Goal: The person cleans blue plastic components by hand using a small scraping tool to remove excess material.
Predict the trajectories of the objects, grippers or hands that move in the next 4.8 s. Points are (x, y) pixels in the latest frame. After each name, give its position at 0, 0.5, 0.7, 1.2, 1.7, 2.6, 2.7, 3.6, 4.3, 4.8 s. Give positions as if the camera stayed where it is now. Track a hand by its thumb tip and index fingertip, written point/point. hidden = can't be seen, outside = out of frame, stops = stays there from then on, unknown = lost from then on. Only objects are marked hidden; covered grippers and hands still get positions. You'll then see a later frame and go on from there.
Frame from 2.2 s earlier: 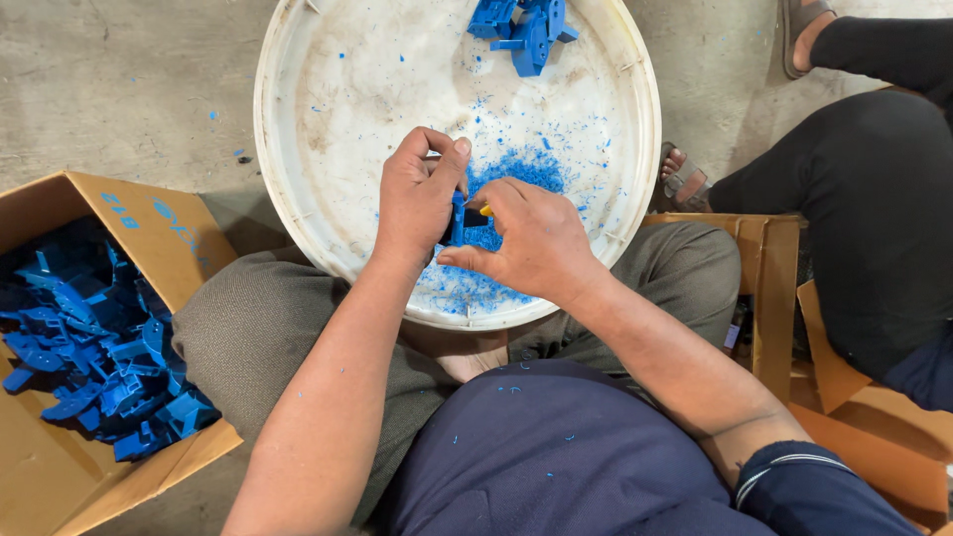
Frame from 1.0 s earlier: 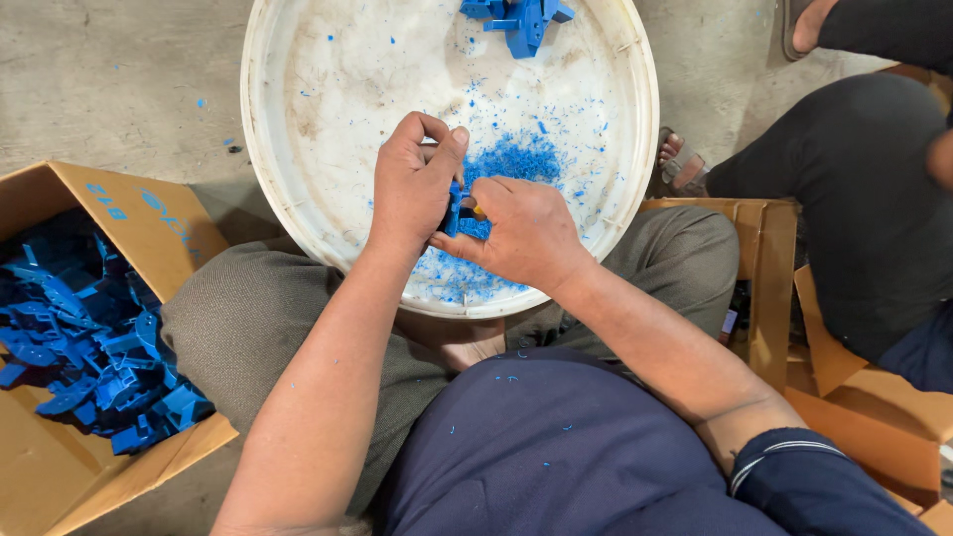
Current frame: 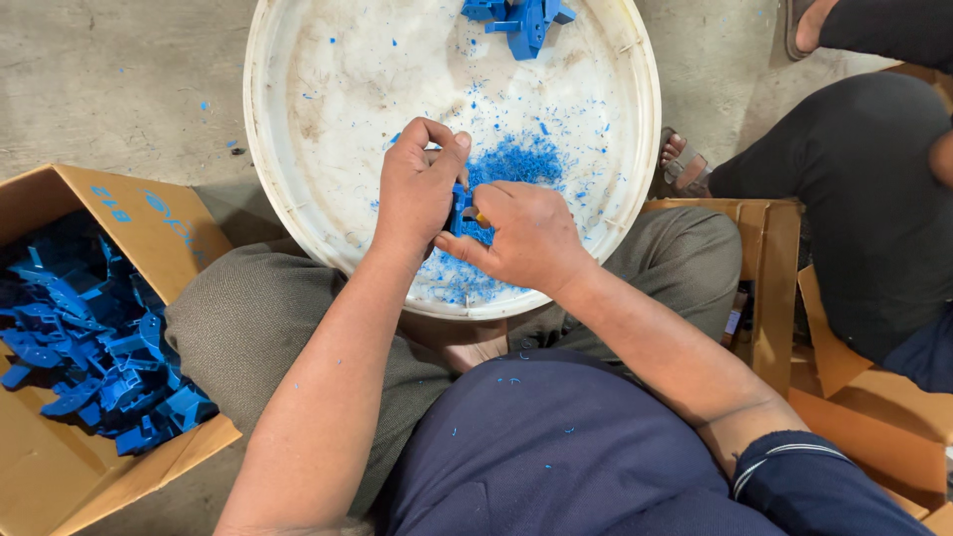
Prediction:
blue plastic component: (459, 208) (456, 209) (458, 209) (457, 210) (460, 210) (463, 188) (458, 190) (467, 184) (469, 182) (459, 169)
yellow-handled scraping tool: (481, 217) (480, 209) (478, 216) (478, 217) (481, 220) (500, 209) (509, 194) (501, 175) (494, 189) (508, 194)
left hand: (465, 139)/(453, 152) (467, 139)/(455, 152) (466, 137)/(454, 151) (465, 139)/(452, 150) (465, 137)/(452, 151) (450, 131)/(447, 143) (446, 125)/(459, 154) (455, 125)/(463, 166) (461, 124)/(463, 172) (438, 113)/(449, 151)
right hand: (438, 245)/(492, 224) (437, 247)/(489, 215) (437, 244)/(486, 222) (436, 245)/(487, 227) (434, 244)/(490, 227) (465, 216)/(490, 211) (474, 201)/(497, 198) (448, 237)/(499, 177) (444, 233)/(501, 197) (471, 210)/(505, 205)

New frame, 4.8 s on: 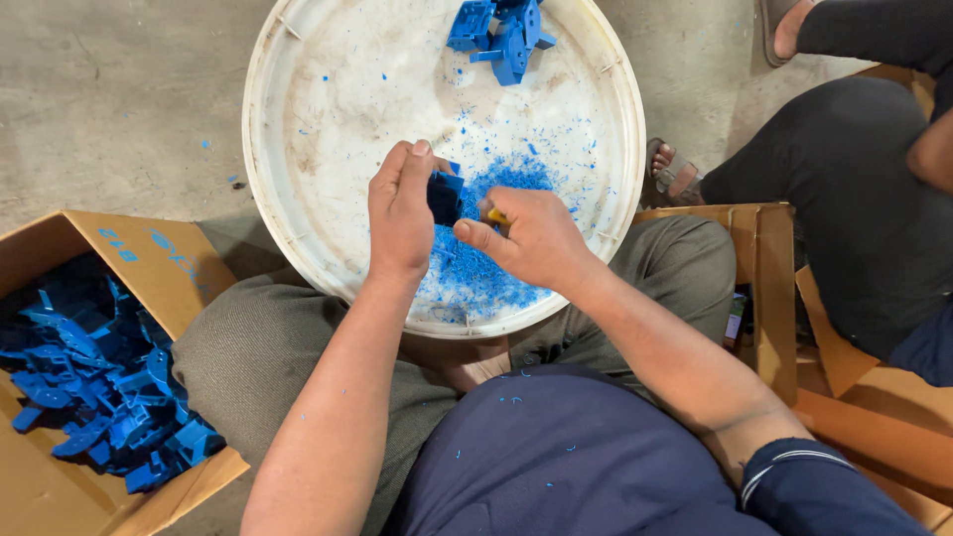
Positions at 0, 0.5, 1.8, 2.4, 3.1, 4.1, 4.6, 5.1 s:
blue plastic component: (445, 195) (456, 180) (443, 206) (444, 207) (437, 203) (448, 211) (447, 217) (447, 218)
yellow-handled scraping tool: (494, 216) (490, 208) (459, 223) (506, 213) (469, 197) (476, 207) (474, 215) (473, 224)
left hand: (422, 145)/(435, 179) (452, 184)/(439, 189) (430, 147)/(413, 197) (435, 148)/(414, 199) (430, 147)/(432, 176) (451, 158)/(437, 192) stops
right hand: (458, 233)/(493, 226) (451, 223)/(496, 220) (456, 228)/(456, 217) (452, 228)/(456, 214) (480, 202)/(469, 192) (435, 270)/(476, 207) (434, 277)/(477, 215) (432, 266)/(480, 227)

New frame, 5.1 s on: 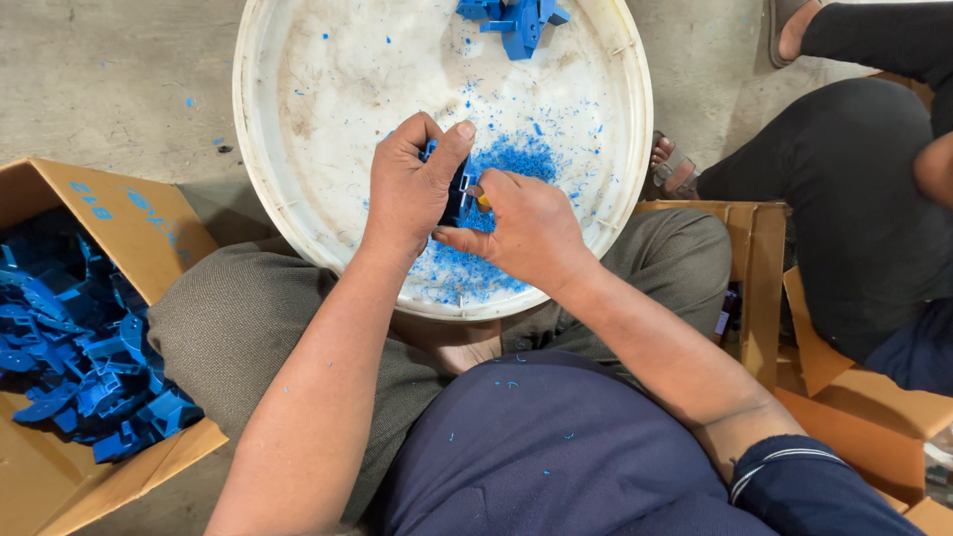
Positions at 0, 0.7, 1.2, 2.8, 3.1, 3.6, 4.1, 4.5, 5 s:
blue plastic component: (456, 191) (452, 182) (453, 185) (436, 128) (473, 95) (465, 116) (473, 196) (464, 196) (460, 197)
yellow-handled scraping tool: (482, 199) (475, 213) (482, 209) (474, 168) (480, 175) (491, 190) (503, 206) stops
left hand: (469, 128)/(441, 166) (458, 123)/(438, 163) (454, 123)/(438, 164) (421, 99)/(416, 127) (471, 56)/(461, 92) (484, 87)/(469, 62) (479, 136)/(463, 163) (470, 141)/(454, 169) (472, 142)/(453, 170)
right hand: (437, 240)/(489, 203) (435, 233)/(487, 218) (435, 238)/(488, 212) (448, 174)/(486, 185) (487, 120)/(501, 131) (475, 151)/(501, 157) (458, 240)/(501, 209) stops

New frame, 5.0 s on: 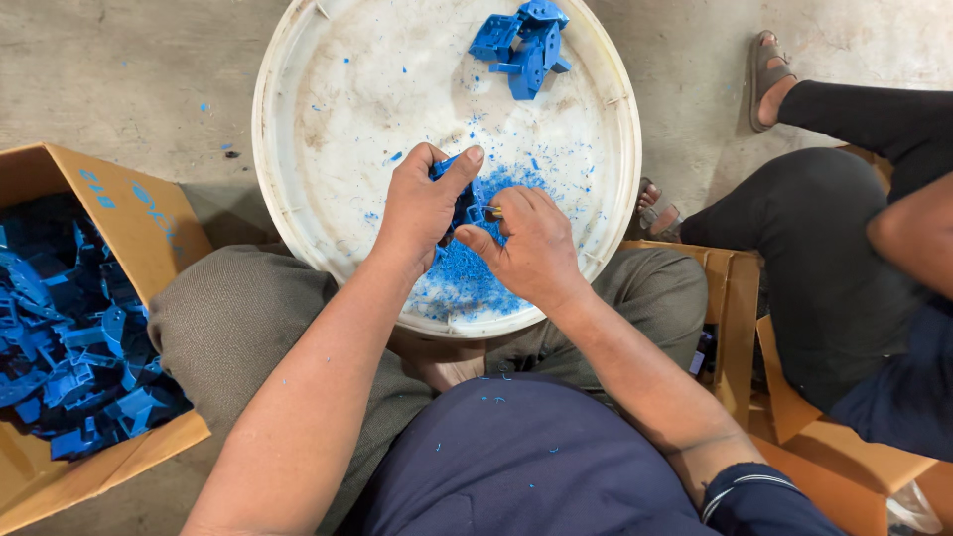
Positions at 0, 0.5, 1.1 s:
right hand: (454, 236)/(498, 219) (452, 237)/(497, 220) (462, 244)/(499, 239)

